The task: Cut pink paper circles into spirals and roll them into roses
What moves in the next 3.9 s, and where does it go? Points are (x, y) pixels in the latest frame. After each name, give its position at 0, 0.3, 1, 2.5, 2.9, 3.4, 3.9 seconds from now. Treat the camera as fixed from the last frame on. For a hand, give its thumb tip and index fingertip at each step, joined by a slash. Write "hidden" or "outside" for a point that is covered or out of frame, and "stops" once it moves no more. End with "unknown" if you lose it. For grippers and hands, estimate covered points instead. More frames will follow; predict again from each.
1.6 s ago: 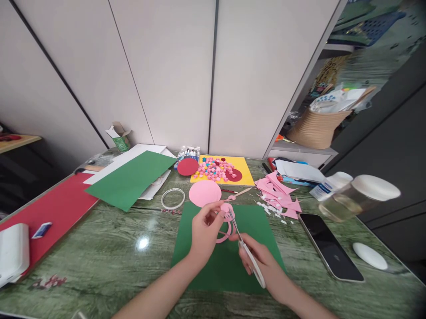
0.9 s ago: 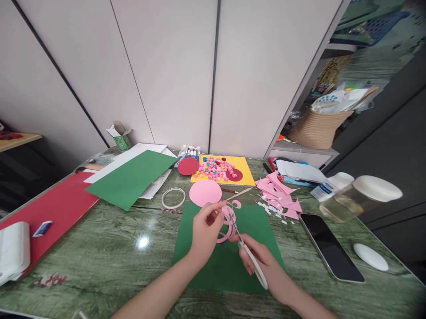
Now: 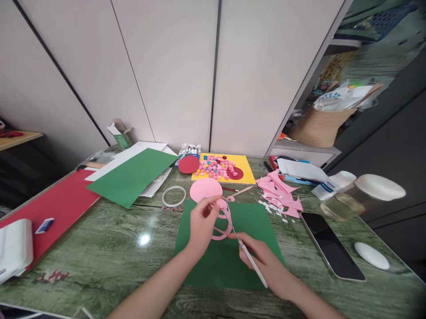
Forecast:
pink paper spiral: (223, 219) (222, 218) (230, 217) (242, 225) (240, 224) (234, 220) (239, 220)
white-handled scissors: (248, 253) (254, 221) (257, 215) (267, 212) stops
left hand: (218, 204)/(221, 199) (219, 205)/(220, 199) (230, 213)/(228, 206) (246, 226)/(238, 221) (244, 227)/(237, 225) (236, 219)/(230, 220) (245, 224)/(240, 219)
right hand: (237, 248)/(229, 241) (252, 222)/(252, 215) (258, 216)/(255, 205) (260, 229)/(249, 222) (253, 229)/(250, 220) (255, 226)/(252, 226) (258, 228)/(248, 228)

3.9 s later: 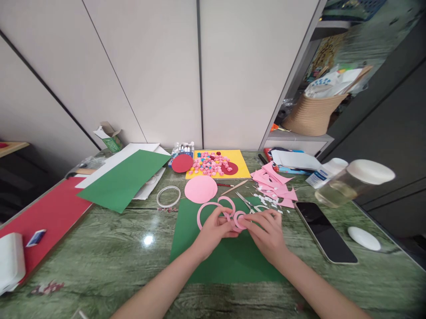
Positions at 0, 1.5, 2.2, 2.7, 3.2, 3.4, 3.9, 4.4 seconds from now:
pink paper spiral: (233, 216) (238, 226) (232, 216) (230, 213) (232, 214) (234, 220) stops
left hand: (238, 220)/(233, 215) (243, 235)/(243, 220) (228, 211)/(221, 199) (226, 208)/(225, 210) (228, 210)/(227, 212) (231, 214)/(229, 214) (231, 215)/(230, 214) (231, 217)/(233, 216)
right hand: (252, 222)/(242, 223) (251, 211)/(246, 204) (242, 227)/(239, 213) (244, 226)/(237, 211) (245, 218)/(241, 208) (248, 217)/(243, 216) (246, 218)/(243, 222) (244, 222)/(239, 221)

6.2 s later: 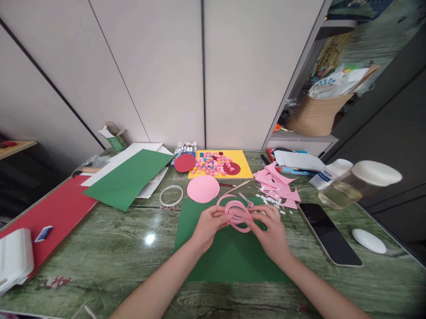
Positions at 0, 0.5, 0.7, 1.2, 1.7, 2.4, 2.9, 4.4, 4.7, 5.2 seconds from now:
pink paper spiral: (238, 214) (241, 217) (240, 223) (236, 219) (240, 213) (233, 214) (236, 229) (235, 222) (232, 228) (236, 220)
left hand: (233, 215)/(230, 213) (227, 207)/(235, 208) (228, 207)/(237, 213) (233, 215)/(234, 210) (233, 213)/(229, 203) (237, 220)/(239, 214) (232, 228)/(238, 218) (224, 205)/(229, 203) (225, 209)/(226, 206) (224, 208)/(226, 204)
right hand: (247, 220)/(248, 219) (256, 219)/(250, 220) (256, 219)/(248, 221) (253, 209)/(248, 202) (249, 216)/(247, 218) (237, 238)/(229, 227) (248, 216)/(244, 203) (244, 220)/(239, 215) (239, 228)/(234, 221) (243, 221)/(238, 216)

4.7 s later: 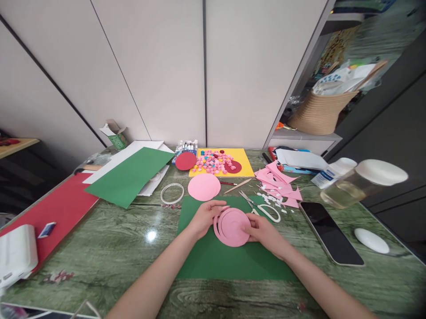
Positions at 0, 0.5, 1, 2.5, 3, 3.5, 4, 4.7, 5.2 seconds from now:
pink paper spiral: (233, 226) (237, 219) (237, 217) (230, 224) stops
white-handled scissors: (260, 207) (260, 207) (260, 207) (260, 207) (258, 209) (261, 214) (260, 215) stops
right hand: (240, 227)/(234, 219) (243, 219)/(239, 214) (243, 222)/(237, 212) (248, 217)/(245, 207) (262, 216)/(263, 213) (262, 215)/(263, 219) (262, 218)/(263, 221) stops

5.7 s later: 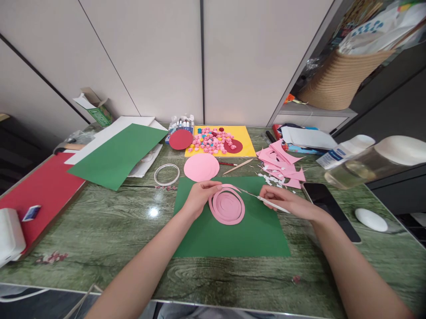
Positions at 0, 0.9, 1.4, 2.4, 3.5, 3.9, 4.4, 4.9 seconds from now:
white-handled scissors: (264, 199) (263, 200) (263, 201) (263, 202) (262, 203) (262, 202) (269, 180) (292, 171)
right hand: (263, 201)/(264, 205) (263, 202)/(265, 205) (263, 201)/(264, 205) (262, 202)/(264, 206) (262, 203)/(264, 207) (261, 201)/(263, 203) (271, 181)/(274, 184) (298, 166)/(287, 174)

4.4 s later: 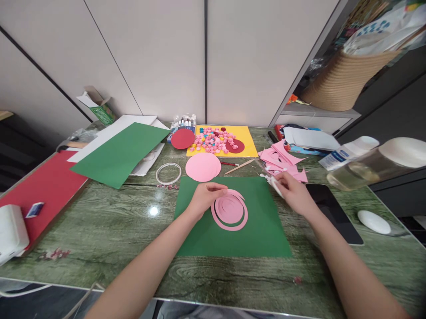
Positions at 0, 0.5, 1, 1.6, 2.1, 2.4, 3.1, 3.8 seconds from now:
white-handled scissors: (272, 180) (295, 172) (266, 182) (267, 183) (273, 181) stops
thin white tape roll: (168, 174) (168, 174) (168, 174) (195, 167) (233, 187) stops
left hand: (229, 191)/(228, 189) (230, 192)/(229, 190) (197, 180)/(201, 174) (202, 181)/(208, 167) (241, 204)/(244, 198) (240, 203)/(243, 197) (241, 204)/(245, 200) (245, 206)/(249, 205)
right hand: (273, 182)/(276, 184) (300, 166)/(289, 174) (268, 186)/(270, 183) (266, 186)/(268, 178) (253, 199)/(248, 187) (254, 196)/(252, 195) (254, 198)/(252, 198) (261, 191)/(262, 196)

